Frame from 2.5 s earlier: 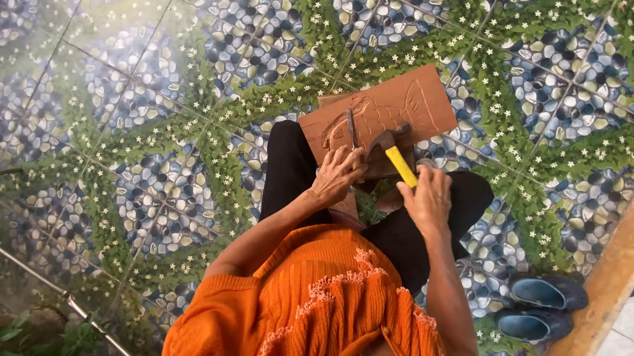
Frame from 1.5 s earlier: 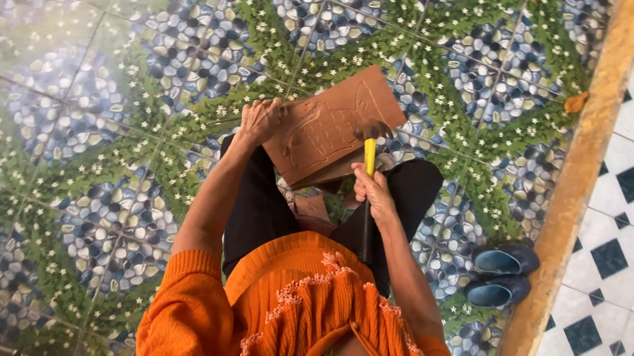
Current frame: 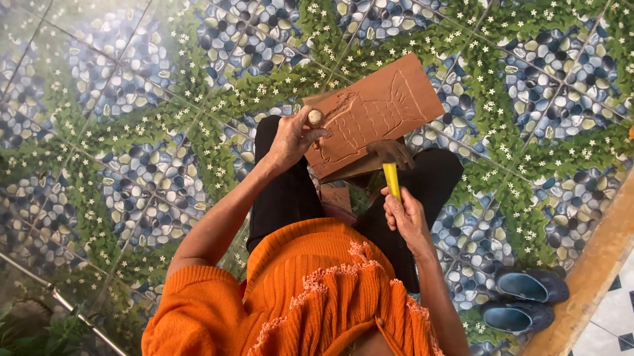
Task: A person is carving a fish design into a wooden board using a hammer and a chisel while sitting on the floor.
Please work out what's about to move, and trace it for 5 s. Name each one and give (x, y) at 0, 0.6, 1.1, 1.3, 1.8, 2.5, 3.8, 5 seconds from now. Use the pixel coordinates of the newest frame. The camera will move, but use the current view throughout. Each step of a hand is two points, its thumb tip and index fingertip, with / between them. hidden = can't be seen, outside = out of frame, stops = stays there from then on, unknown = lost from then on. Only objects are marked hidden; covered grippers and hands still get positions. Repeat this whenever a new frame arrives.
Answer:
claw hammer with yellow and black handle: (393, 186) (387, 192) (376, 185) (364, 188) (352, 180) (376, 170) (419, 184) (448, 181)
chisel with wooden handle: (316, 124) (315, 128) (303, 138) (307, 142) (304, 142) (302, 143) (353, 139) (368, 139)
left hand: (329, 131)/(320, 119) (327, 133)/(317, 119) (320, 143)/(309, 134) (322, 147)/(314, 135) (326, 146)/(319, 139) (316, 146)/(309, 137) (361, 153)/(362, 136) (372, 152)/(376, 137)
right hand: (389, 196)/(382, 194) (381, 202)/(375, 200) (370, 198)/(365, 195) (359, 199)/(356, 189) (348, 193)/(350, 178) (372, 184)/(361, 180) (411, 195)/(402, 184) (453, 185)/(433, 185)

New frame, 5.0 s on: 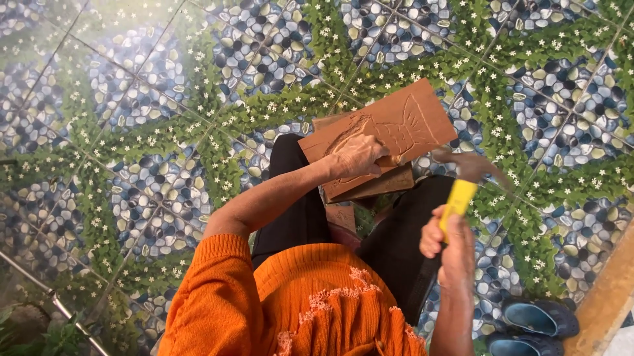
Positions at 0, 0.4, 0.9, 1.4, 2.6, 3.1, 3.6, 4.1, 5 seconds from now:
claw hammer with yellow and black handle: (454, 210) (435, 213) (422, 201) (405, 180) (442, 209) (453, 224) (442, 226) (447, 225) (482, 221)
chisel with wooden handle: (374, 161) (375, 164) (352, 110) (296, 145) (366, 178) (366, 176) (375, 181) (384, 179) (384, 182)
wooden board with fish carving: (378, 136) (378, 136) (378, 136) (378, 139) (384, 155) stops
left hand: (379, 174)/(382, 160) (382, 176)/(386, 158) (357, 119)/(357, 112) (310, 138)/(310, 140) (376, 185)/(374, 180) (380, 182)/(378, 178) (395, 173)/(387, 185) (397, 180)/(400, 184) (405, 176)/(399, 183)
right hand: (459, 214)/(438, 212) (437, 215)/(422, 216) (411, 202)/(410, 199) (396, 181)/(395, 177) (433, 214)/(425, 215) (443, 230)/(433, 229) (433, 234)/(425, 233) (438, 232)/(428, 235) (472, 226)/(464, 229)

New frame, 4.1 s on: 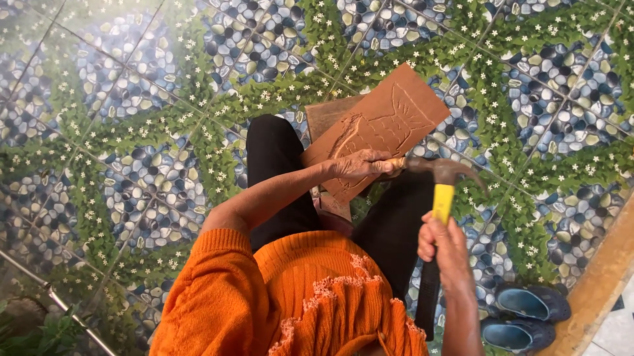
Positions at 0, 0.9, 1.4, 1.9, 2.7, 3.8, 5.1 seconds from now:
claw hammer with yellow and black handle: (441, 211) (477, 206) (506, 210) (498, 207) (438, 208) (440, 207) (520, 211)
left hand: (391, 166)/(394, 171) (400, 163)/(393, 170) (397, 170)/(392, 175) (393, 169)/(395, 172) (409, 174)/(399, 178) (397, 169)/(389, 176) (399, 166)/(391, 174)
right hand: (433, 218)/(423, 221) (466, 211)/(458, 215) (496, 212)/(486, 221) (483, 210)/(479, 222) (427, 214)/(429, 230) (427, 214)/(431, 231) (498, 212)/(496, 226)

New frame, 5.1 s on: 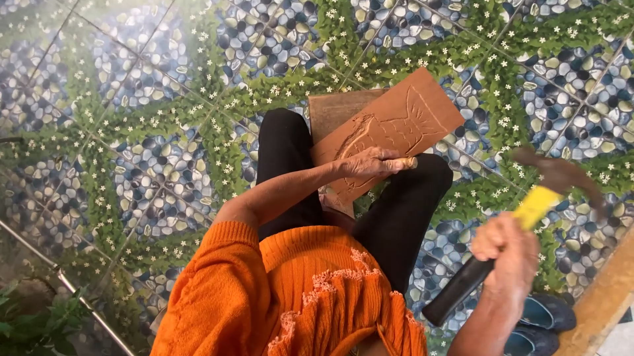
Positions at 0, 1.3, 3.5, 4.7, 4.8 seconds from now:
claw hammer with yellow and black handle: (529, 214) (443, 207) (467, 216) (461, 193) (446, 193)
chisel with wooden handle: (384, 166) (382, 168) (376, 153) (379, 161) (379, 158)
left hand: (406, 165)/(398, 173) (402, 167)/(388, 173) (389, 144)/(378, 155) (391, 153)/(392, 160) (389, 151)/(392, 157)
right hand: (505, 214)/(503, 228) (428, 213)/(435, 229) (449, 222)/(448, 233) (451, 201)/(447, 215) (439, 201)/(440, 215)

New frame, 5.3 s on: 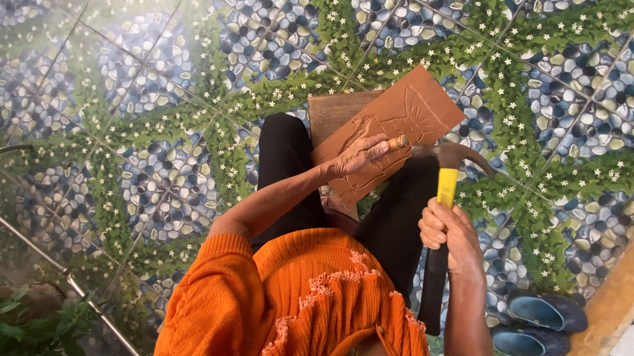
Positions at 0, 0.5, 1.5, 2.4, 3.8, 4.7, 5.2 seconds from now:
claw hammer with yellow and black handle: (446, 195) (462, 211) (430, 209) (387, 211) (373, 181) stops
chisel with wooden handle: (377, 151) (310, 165) (292, 158) (297, 101) (299, 128) (304, 145) (300, 137)
wooden board with fish carving: (386, 133) (386, 133) (383, 132) (382, 122) (371, 120) stops
left hand: (390, 140)/(393, 147) (347, 176)/(344, 158) (312, 155)/(305, 153) (314, 111)/(305, 100) (310, 127)/(307, 126) (307, 150)/(313, 144) (318, 135)/(312, 139)
right hand: (436, 203)/(440, 215) (446, 216)/(446, 229) (417, 216)/(415, 220) (377, 221)/(378, 228) (367, 190)/(367, 199) stops

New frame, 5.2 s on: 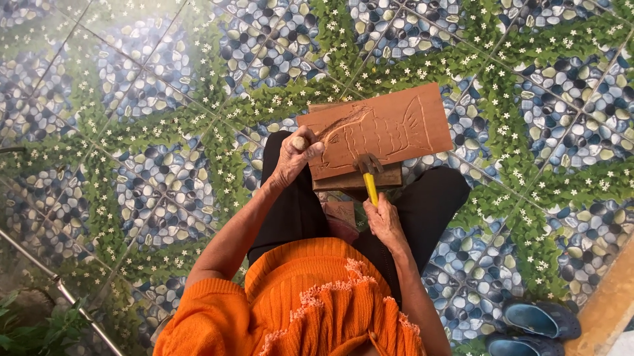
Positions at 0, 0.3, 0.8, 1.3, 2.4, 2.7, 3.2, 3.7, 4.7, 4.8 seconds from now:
claw hammer with yellow and black handle: (371, 192) (371, 190) (323, 192) (307, 212) (323, 209) (333, 197) (374, 191) (353, 159) (428, 150) (439, 148)
chisel with wooden handle: (304, 145) (303, 144) (306, 150) (305, 153) (307, 150) (311, 145) (318, 136) (319, 127) (321, 107) (327, 105)
left hand: (322, 144)/(316, 147) (325, 135)/(314, 147) (328, 140)/(321, 150) (322, 143)/(313, 157) (321, 142)/(314, 154) (321, 139)/(314, 153) (336, 141)/(331, 137) (330, 132)/(319, 143) (328, 110)/(330, 101) (327, 109)/(331, 102)
right hand: (366, 201)/(368, 208) (368, 200)/(369, 203) (323, 199)/(326, 194) (308, 217)/(313, 208) (325, 219)/(327, 208) (331, 210)/(332, 201) (363, 195)/(361, 186) (348, 169)/(349, 152) (420, 148)/(412, 160) (427, 146)/(422, 156)

